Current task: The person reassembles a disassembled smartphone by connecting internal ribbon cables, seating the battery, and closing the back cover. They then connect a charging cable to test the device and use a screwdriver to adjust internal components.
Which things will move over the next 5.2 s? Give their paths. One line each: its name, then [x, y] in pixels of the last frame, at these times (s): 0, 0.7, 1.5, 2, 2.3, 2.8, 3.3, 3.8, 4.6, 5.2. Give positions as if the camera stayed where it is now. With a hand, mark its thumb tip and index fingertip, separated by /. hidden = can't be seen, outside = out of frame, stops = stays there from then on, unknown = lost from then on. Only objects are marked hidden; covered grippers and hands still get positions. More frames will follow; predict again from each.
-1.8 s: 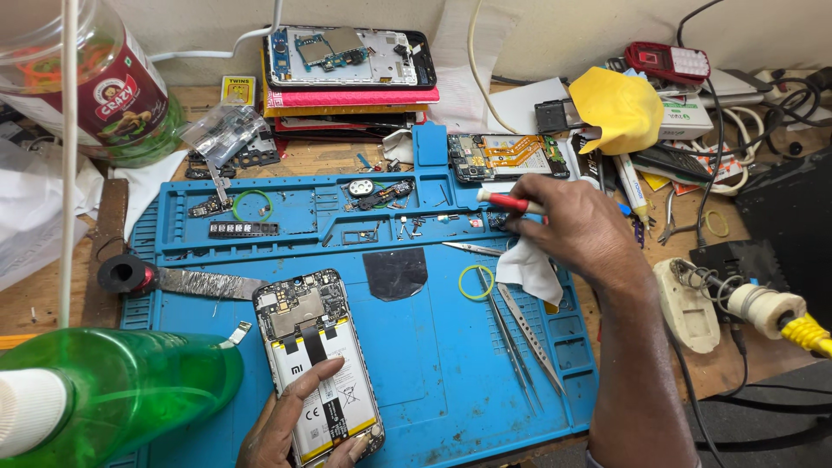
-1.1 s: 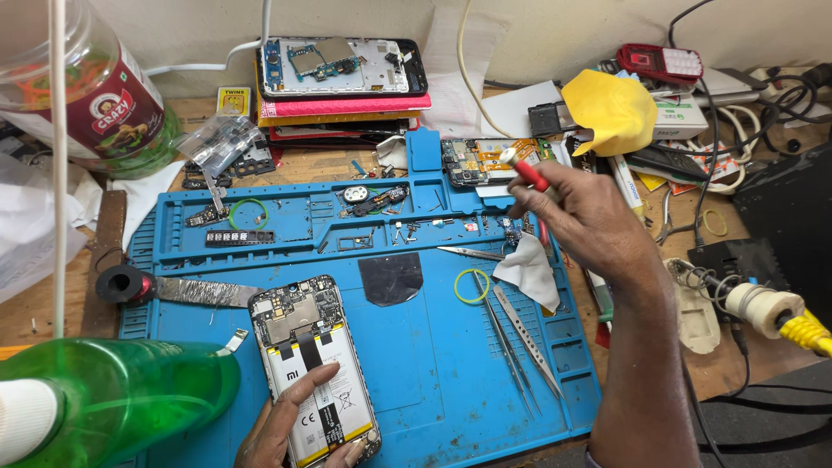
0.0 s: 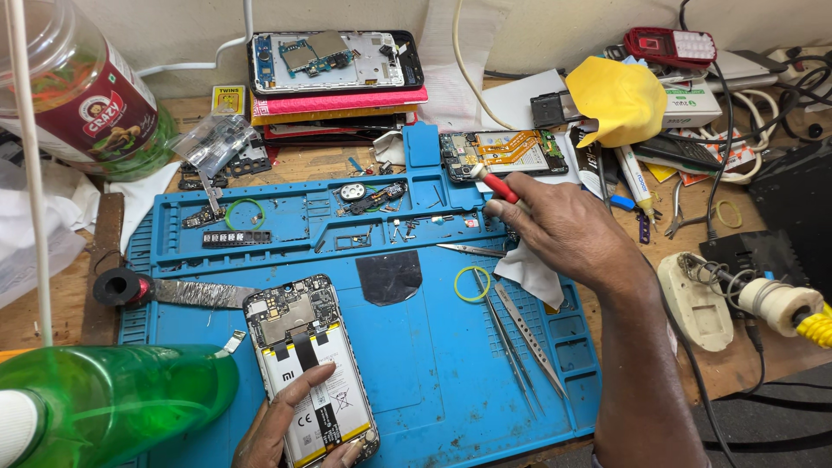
red precision screwdriver: [501, 187] [536, 177] [462, 178] [435, 178] [451, 178] [427, 204] [412, 214] [428, 198] [436, 208] [258, 217]
opened Mi smartphone: [311, 371] [308, 371] [316, 377] [314, 377] [311, 376] [311, 378] [306, 377] [304, 379] [286, 374] [327, 383]
left hand: [355, 432]/[330, 364] [350, 436]/[328, 365] [355, 439]/[334, 361] [354, 442]/[334, 363] [350, 443]/[330, 363] [348, 449]/[332, 367] [345, 450]/[326, 369] [342, 453]/[327, 364] [310, 454]/[300, 377] outside/[339, 416]
right hand: [493, 208]/[507, 199] [522, 197]/[529, 181] [451, 189]/[443, 198] [430, 193]/[435, 193] [442, 191]/[437, 207] [416, 218]/[405, 223] [407, 226]/[402, 229] [419, 215]/[413, 217] [397, 214]/[392, 205] [266, 235]/[231, 208]

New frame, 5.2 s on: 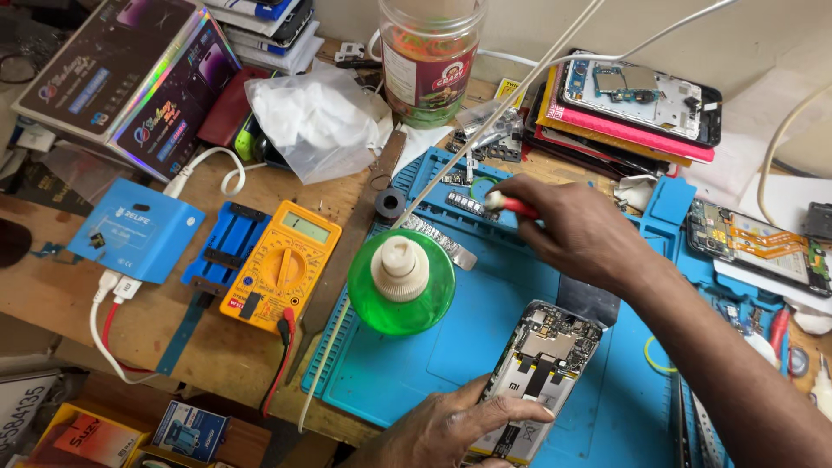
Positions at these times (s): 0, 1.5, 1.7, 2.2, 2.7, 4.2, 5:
red precision screwdriver: [520, 208] [491, 186] [476, 201] [537, 194] [532, 197] [605, 212] [588, 176]
opened Mi smartphone: [537, 381] [525, 363] [526, 364] [522, 368] [522, 366] [514, 369] [513, 364]
black strip with metal connectors: [468, 204] [439, 178] [437, 181] [450, 178] stops
left hand: outside/[543, 416] [514, 434]/[533, 399] [515, 432]/[536, 397] [522, 444]/[533, 392] [521, 448]/[533, 394] [511, 452]/[526, 391] [509, 449]/[526, 391]
right hand: [519, 226]/[501, 191] [498, 204]/[475, 169] [490, 217]/[462, 185] [550, 210]/[521, 177] [555, 210]/[534, 183] [606, 220]/[608, 205] [573, 196]/[581, 183]

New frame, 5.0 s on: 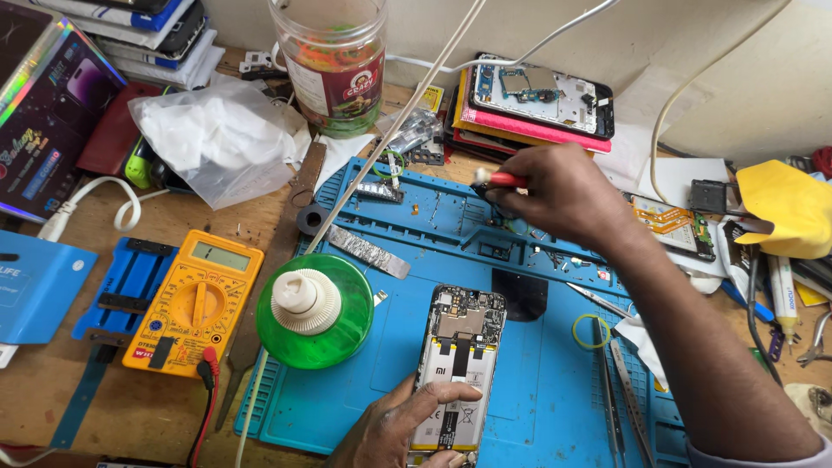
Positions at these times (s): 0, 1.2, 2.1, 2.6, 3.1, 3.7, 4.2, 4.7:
red precision screwdriver: [507, 179] [506, 201] [530, 186] [535, 219] [528, 205] [534, 200] [527, 205] [537, 201]
black phone speaker module: [486, 190] [469, 206] [446, 214] stops
right hand: [495, 200]/[502, 186] [489, 221]/[501, 202] [524, 196]/[527, 188] [543, 228]/[530, 218] [532, 221]/[522, 206] [538, 213]/[523, 197] [523, 219]/[529, 206] [541, 211]/[535, 197]

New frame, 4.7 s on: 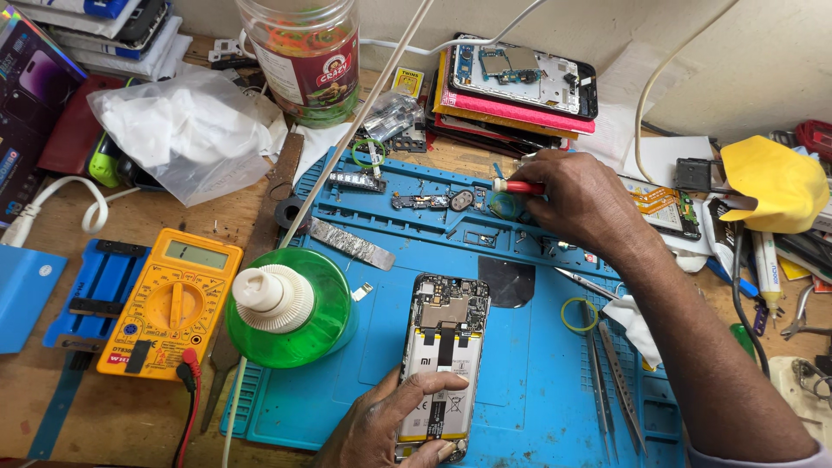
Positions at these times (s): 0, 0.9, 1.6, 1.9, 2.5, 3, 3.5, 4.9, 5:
red precision screwdriver: [521, 187] [494, 208] [540, 317] [571, 371] [638, 431] [546, 345] hidden [634, 378] [629, 373]
opened Mi smartphone: [443, 364] [443, 363] [433, 353] [437, 373] [436, 367] [442, 350] [489, 325] [474, 370] [473, 369]
white multi-head charging cable: hidden hidden outside outside outside outside [438, 448] outside outside
left hand: [448, 446]/[460, 383] [442, 444]/[458, 382] [446, 443]/[449, 371] [453, 464]/[455, 385] [460, 444]/[457, 376] [468, 433]/[471, 386] [509, 394]/[511, 376] [492, 441]/[508, 403] [492, 439]/[507, 402]
right hand: [526, 197]/[519, 183] [502, 213]/[505, 207] [530, 339]/[529, 318] [564, 388]/[554, 367] [604, 414]/[612, 396] [539, 354]/[549, 342] [506, 294]/[520, 293] [597, 380]/[642, 349] [591, 375]/[634, 348]

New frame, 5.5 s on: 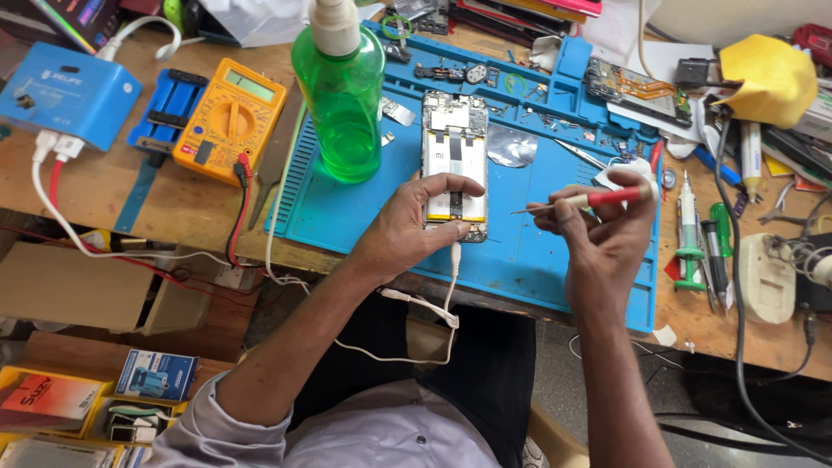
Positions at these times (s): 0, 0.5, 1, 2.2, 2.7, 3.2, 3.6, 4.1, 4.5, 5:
red precision screwdriver: [595, 200] [562, 221] [560, 219] [555, 227] [550, 234] [568, 230] [571, 226] [568, 225] [569, 222] [562, 255]
left hand: [468, 233]/[482, 197] [467, 230]/[480, 194] [468, 231]/[480, 195] [463, 229]/[479, 197] [482, 232]/[478, 200] [480, 228]/[479, 221] [479, 223]/[479, 221] [481, 224]/[483, 225] [484, 225]/[482, 225] [475, 239]/[481, 222]
right hand: [564, 201]/[615, 171] [533, 224]/[620, 182] [533, 222]/[614, 182] [524, 231]/[606, 195] [519, 237]/[607, 209] [531, 231]/[636, 208] [535, 226]/[642, 204] [533, 224]/[635, 201] [529, 226]/[631, 203] [524, 254]/[621, 236]

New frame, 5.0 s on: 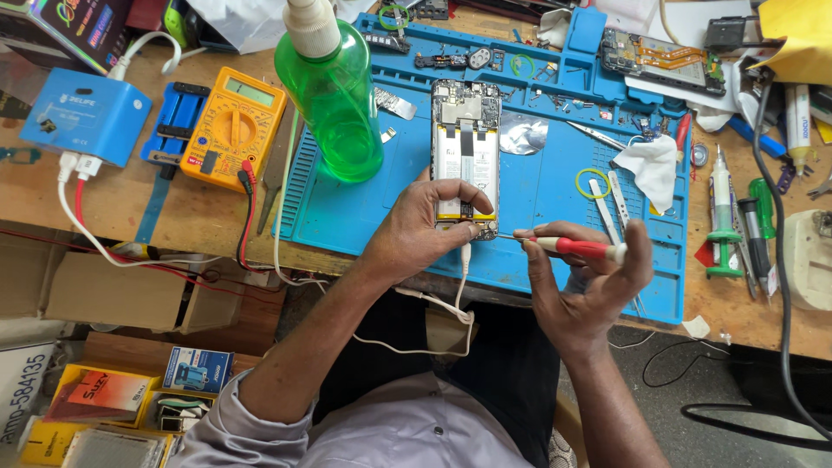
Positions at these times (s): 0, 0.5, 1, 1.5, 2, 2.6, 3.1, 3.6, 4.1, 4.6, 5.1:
red precision screwdriver: [569, 246] [555, 245] [548, 231] [554, 228] [555, 227] [557, 227] [552, 231] [553, 228] [610, 207] [607, 240] [607, 240]
opened Mi smartphone: [465, 157] [465, 160] [464, 162] [466, 161] [463, 160] [465, 157] [465, 165] [463, 164] [464, 155] [534, 193] [504, 200]
white multi-head charging cable: [460, 312] [458, 313] [457, 317] [456, 316] [457, 316] [457, 313] [459, 320] [458, 317] [459, 312] [492, 354] [495, 337]
left hand: [481, 232]/[486, 214] [478, 233]/[485, 216] [477, 233]/[487, 213] [475, 235]/[486, 213] [477, 236]/[486, 215] [480, 233]/[486, 212] [483, 231]/[488, 210] [479, 231]/[487, 210] [479, 229]/[466, 142] [499, 256]/[507, 178] [484, 199]/[491, 181]
right hand: [532, 245]/[631, 224] [520, 244]/[600, 219] [522, 234]/[568, 194] [534, 234]/[577, 191] [542, 231]/[580, 182] [536, 228]/[585, 179] [529, 237]/[582, 179] [529, 225]/[587, 176] [579, 199]/[661, 153] [519, 251]/[527, 205] [511, 256]/[512, 230]

